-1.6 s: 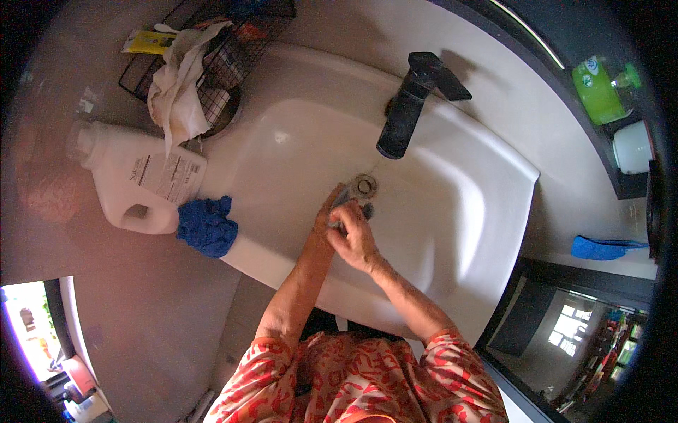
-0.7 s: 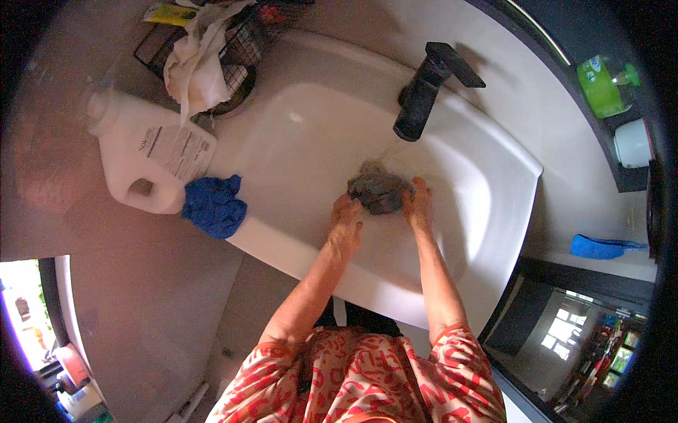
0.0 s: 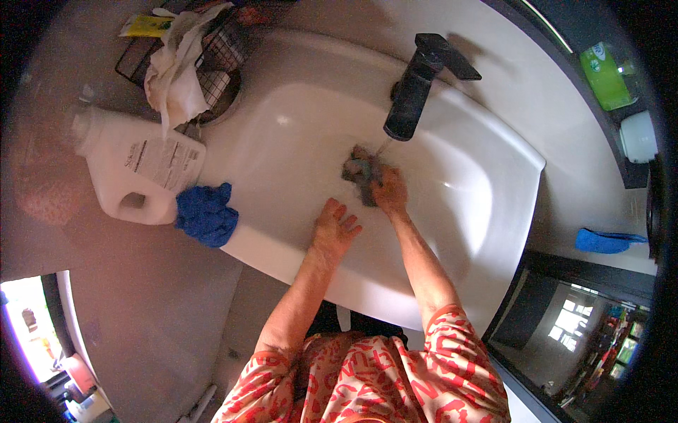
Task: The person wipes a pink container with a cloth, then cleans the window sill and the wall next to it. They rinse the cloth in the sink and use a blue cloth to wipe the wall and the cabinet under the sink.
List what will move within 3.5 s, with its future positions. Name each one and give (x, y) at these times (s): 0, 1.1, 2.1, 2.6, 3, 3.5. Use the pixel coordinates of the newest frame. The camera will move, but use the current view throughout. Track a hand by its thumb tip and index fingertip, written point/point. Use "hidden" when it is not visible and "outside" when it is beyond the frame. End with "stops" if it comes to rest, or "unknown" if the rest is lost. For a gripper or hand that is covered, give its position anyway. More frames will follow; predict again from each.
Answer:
grey striped cloth: (362, 172) (346, 231) (352, 217) (352, 218) (352, 218) (372, 209)
left hand: (334, 201)/(336, 199) (344, 200)/(353, 203) (339, 197)/(350, 199) (342, 200)/(348, 201) (345, 205)/(347, 204) (359, 206)/(368, 195)
right hand: (375, 180)/(383, 167) (344, 207)/(349, 205) (385, 207)/(375, 188) (471, 113)/(477, 76) (468, 118)/(471, 74) (404, 192)/(406, 178)

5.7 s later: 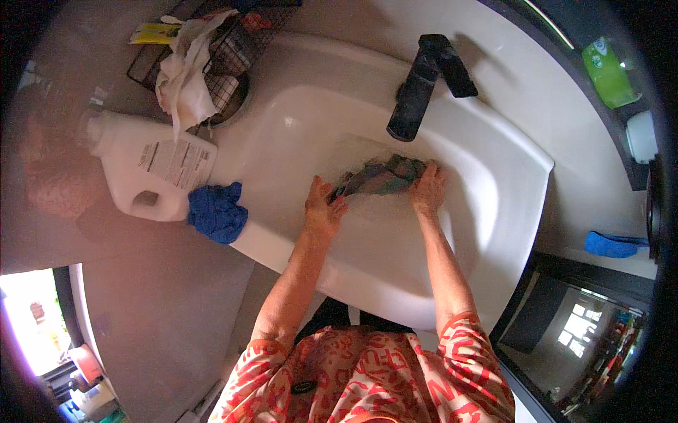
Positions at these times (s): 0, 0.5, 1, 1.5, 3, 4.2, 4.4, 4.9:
grey striped cloth: (379, 178) (348, 195) (342, 195) (352, 171) (359, 175) (370, 183) (360, 185) (352, 200)
left hand: (321, 181)/(335, 185) (358, 201)/(356, 187) (372, 195)/(370, 188) (324, 172)/(332, 179) (321, 176)/(334, 182) (328, 180)/(340, 189) (341, 177)/(357, 181) (358, 189)/(366, 183)
right hand: (414, 174)/(423, 166) (320, 216)/(326, 202) (343, 192)/(350, 188) (378, 174)/(389, 158) (384, 172)/(392, 162) (393, 180)/(402, 166) (369, 205)/(369, 189) (348, 181)/(355, 181)

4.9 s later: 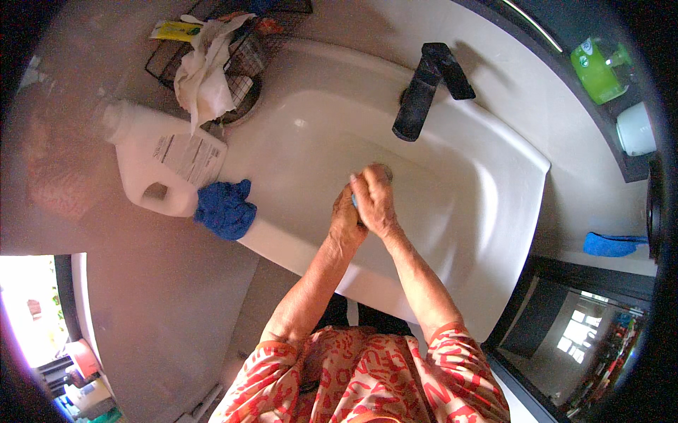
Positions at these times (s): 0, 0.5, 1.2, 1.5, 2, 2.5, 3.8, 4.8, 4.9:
grey striped cloth: (356, 200) (375, 200) (377, 210) (380, 215) (382, 210) hidden (382, 199) (386, 195) (388, 194)
left hand: (361, 190)/(369, 184) (367, 189)/(379, 185) (383, 232)/(384, 224) (384, 228)/(380, 224) (390, 245)/(369, 240) (404, 240)/(396, 231) (387, 220)/(382, 201) (386, 203)/(375, 198) (382, 197)/(375, 194)
right hand: (352, 181)/(359, 181) (375, 185)/(371, 176) (356, 180)/(368, 189) (363, 186)/(364, 188) (396, 243)/(358, 210) (396, 204)/(384, 185) (392, 208)/(387, 192) (401, 195)/(396, 187) (403, 197)/(397, 186)

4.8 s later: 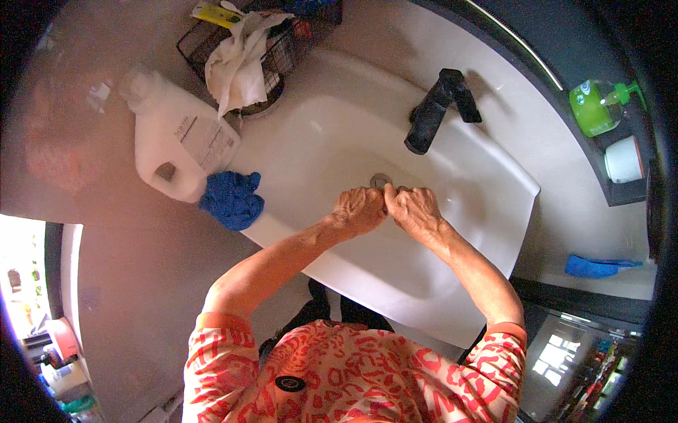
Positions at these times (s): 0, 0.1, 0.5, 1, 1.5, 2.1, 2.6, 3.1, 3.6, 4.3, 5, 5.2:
grey striped cloth: (386, 201) (387, 200) (387, 205) (378, 211) (374, 209) (348, 253) (286, 224) (375, 285) (457, 292) (492, 203) (485, 169) (509, 188)
left hand: (384, 208)/(374, 203) (381, 203)/(375, 200) (379, 199)/(375, 192) (375, 212)/(374, 196) (369, 191)/(372, 195) (307, 245)/(314, 235) (271, 255)/(257, 237) (321, 263)/(320, 243) (326, 267)/(324, 248) (326, 278)/(324, 274) (236, 216)/(219, 197) (239, 212)/(222, 198)
right hand: (399, 202)/(396, 194) (400, 204)/(396, 193) (389, 213)/(388, 201) (377, 218)/(373, 211) (379, 216)/(381, 203) (347, 247)/(363, 232) (267, 242)/(266, 218) (359, 295)/(373, 277) (434, 301)/(456, 281) (472, 213)/(486, 194) (473, 184)/(482, 164) (496, 198)/(509, 186)

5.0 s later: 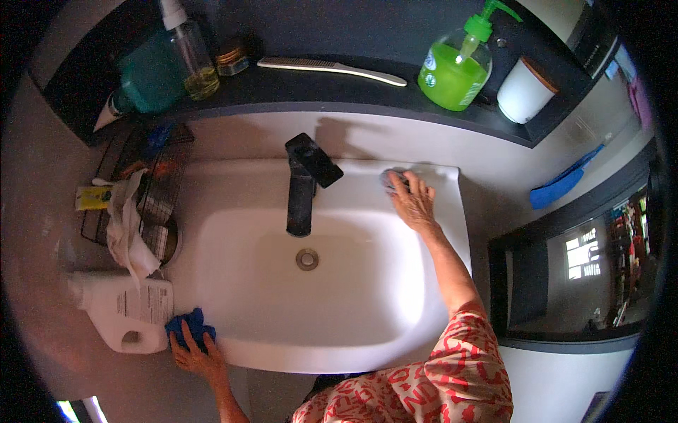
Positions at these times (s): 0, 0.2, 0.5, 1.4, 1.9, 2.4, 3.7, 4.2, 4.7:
grey striped cloth: (396, 181) (432, 180) (447, 193) (445, 211) stops
blue cloth: (191, 330) (190, 326) (200, 333) (203, 343) (141, 410) outside hidden (88, 392) outside
left hand: (204, 333)/(183, 324) (205, 328)/(185, 323) (220, 335)/(206, 330) (213, 350)/(215, 328) outside outside outside outside outside
right hand: (395, 197)/(393, 176) (425, 195)/(432, 176) (446, 202)/(457, 179) (233, 348)/(207, 334) (169, 395)/(142, 394) (114, 414)/(98, 403) outside (98, 388)/(85, 375) outside

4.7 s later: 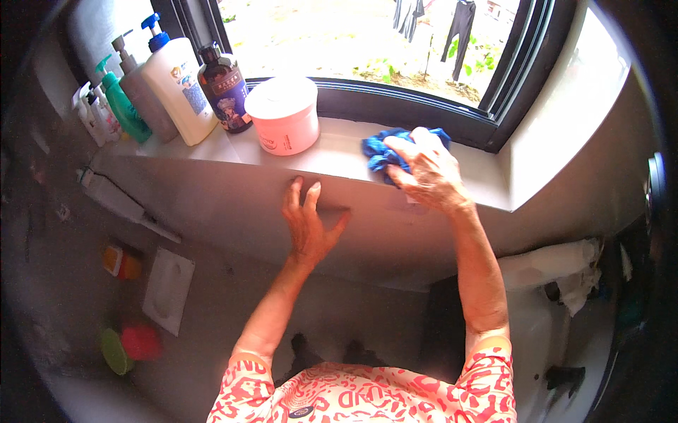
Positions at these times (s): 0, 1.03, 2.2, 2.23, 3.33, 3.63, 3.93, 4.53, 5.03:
blue cloth: (400, 151) (355, 221) (485, 211) (491, 216) (457, 259) (400, 261) (494, 297) (439, 296) (463, 280)
left hand: (347, 215)/(314, 183) (313, 231)/(301, 186) (313, 234)/(297, 212) (314, 233)/(297, 212) (334, 269)/(313, 253) (352, 276)/(335, 249) (381, 293)/(374, 264) (396, 306)/(390, 289) (359, 278)/(340, 257)
right hand: (391, 170)/(392, 143) (343, 234)/(343, 220) (464, 215)/(496, 207) (470, 216)/(505, 210) (436, 253)/(458, 259) (392, 265)/(392, 267) (486, 286)/(503, 303) (431, 299)/(428, 303) (442, 277)/(467, 282)

